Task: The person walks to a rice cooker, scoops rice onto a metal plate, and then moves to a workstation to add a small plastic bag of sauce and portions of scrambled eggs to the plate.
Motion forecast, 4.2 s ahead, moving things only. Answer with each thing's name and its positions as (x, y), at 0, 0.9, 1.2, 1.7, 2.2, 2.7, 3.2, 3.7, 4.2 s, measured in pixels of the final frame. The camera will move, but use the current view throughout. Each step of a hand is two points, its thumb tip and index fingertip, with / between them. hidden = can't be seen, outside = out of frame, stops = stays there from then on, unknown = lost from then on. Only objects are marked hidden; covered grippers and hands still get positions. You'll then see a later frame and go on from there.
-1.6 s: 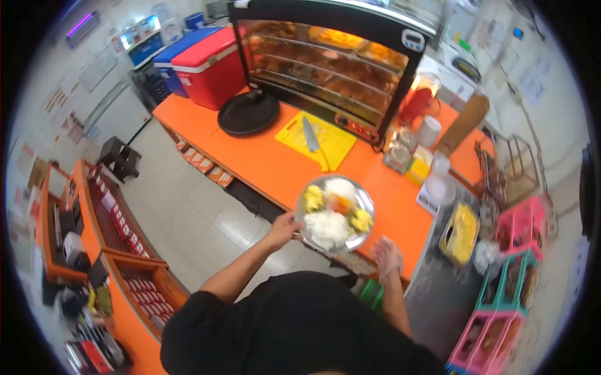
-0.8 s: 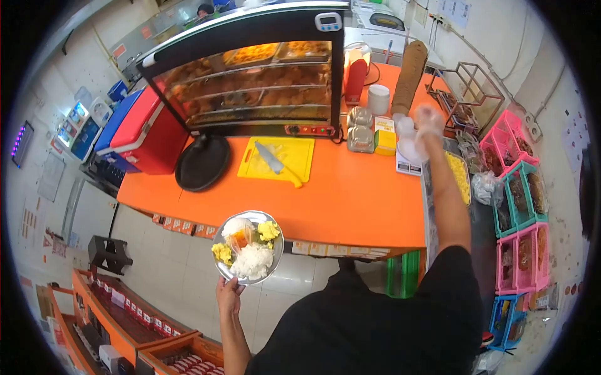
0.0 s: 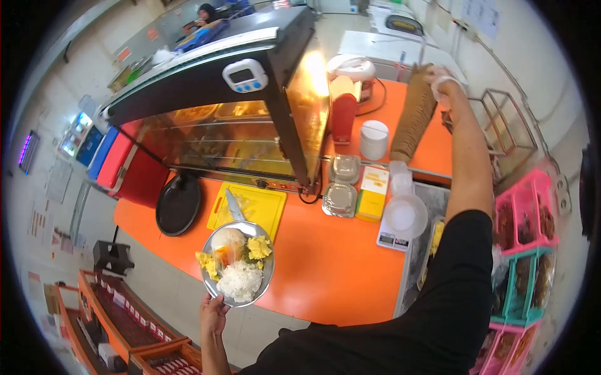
metal plate with rice, eggs and sauce bag: (237, 263) (246, 254) (249, 249) (250, 252) (250, 252) (246, 255) (245, 252) stops
brown paper takeaway box: (422, 79) (426, 89) (427, 85) (429, 83) (430, 70) (424, 71) (426, 76) (422, 74) (425, 79)
left hand: (220, 295)/(217, 284) (225, 285)/(223, 275) (228, 286)/(225, 275) (231, 285)/(227, 273) (231, 284)/(227, 273) (228, 288)/(224, 277) stops
right hand: (423, 77)/(424, 74) (429, 76)/(425, 71) (430, 76)/(426, 71) (431, 73)/(433, 67) (435, 65)/(436, 58) (425, 73)/(431, 63) (428, 78)/(437, 68) (426, 71)/(433, 75) (429, 90)/(434, 85)

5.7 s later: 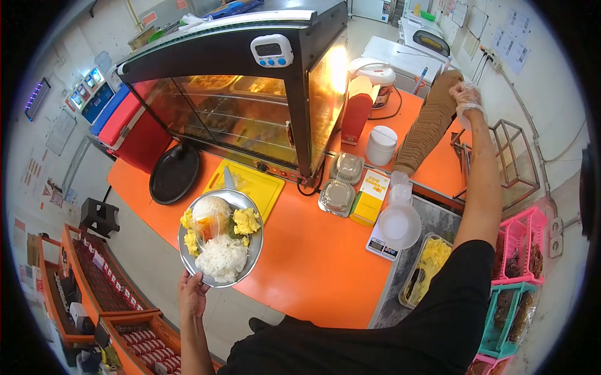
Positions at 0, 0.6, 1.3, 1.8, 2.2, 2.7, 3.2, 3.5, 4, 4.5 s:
metal plate with rice, eggs and sauce bag: (221, 237) (219, 237) (220, 237) (206, 235) (209, 235) (212, 233) (210, 233) (213, 233) (221, 230) (181, 251)
brown paper takeaway box: (448, 84) (446, 81) (443, 89) (443, 83) (445, 73) (441, 77) (452, 69) (460, 65) (508, 102) (296, 135)
left hand: (198, 271)/(196, 260) (196, 271)/(194, 260) (196, 271)/(193, 259) (186, 271)/(184, 259) (187, 268)/(186, 257) (190, 267)/(188, 256) (189, 267)/(187, 257) (190, 266)/(189, 256) (196, 265)/(195, 253) (175, 280)/(173, 272)
right hand: (451, 87)/(455, 88) (455, 79)/(456, 78) (451, 79)/(446, 82) (443, 84)/(458, 80) (444, 76)/(460, 71) (449, 90)/(454, 86) (459, 76)/(465, 71) (470, 69)/(473, 65) (527, 96)/(532, 92) (331, 136)/(346, 121)

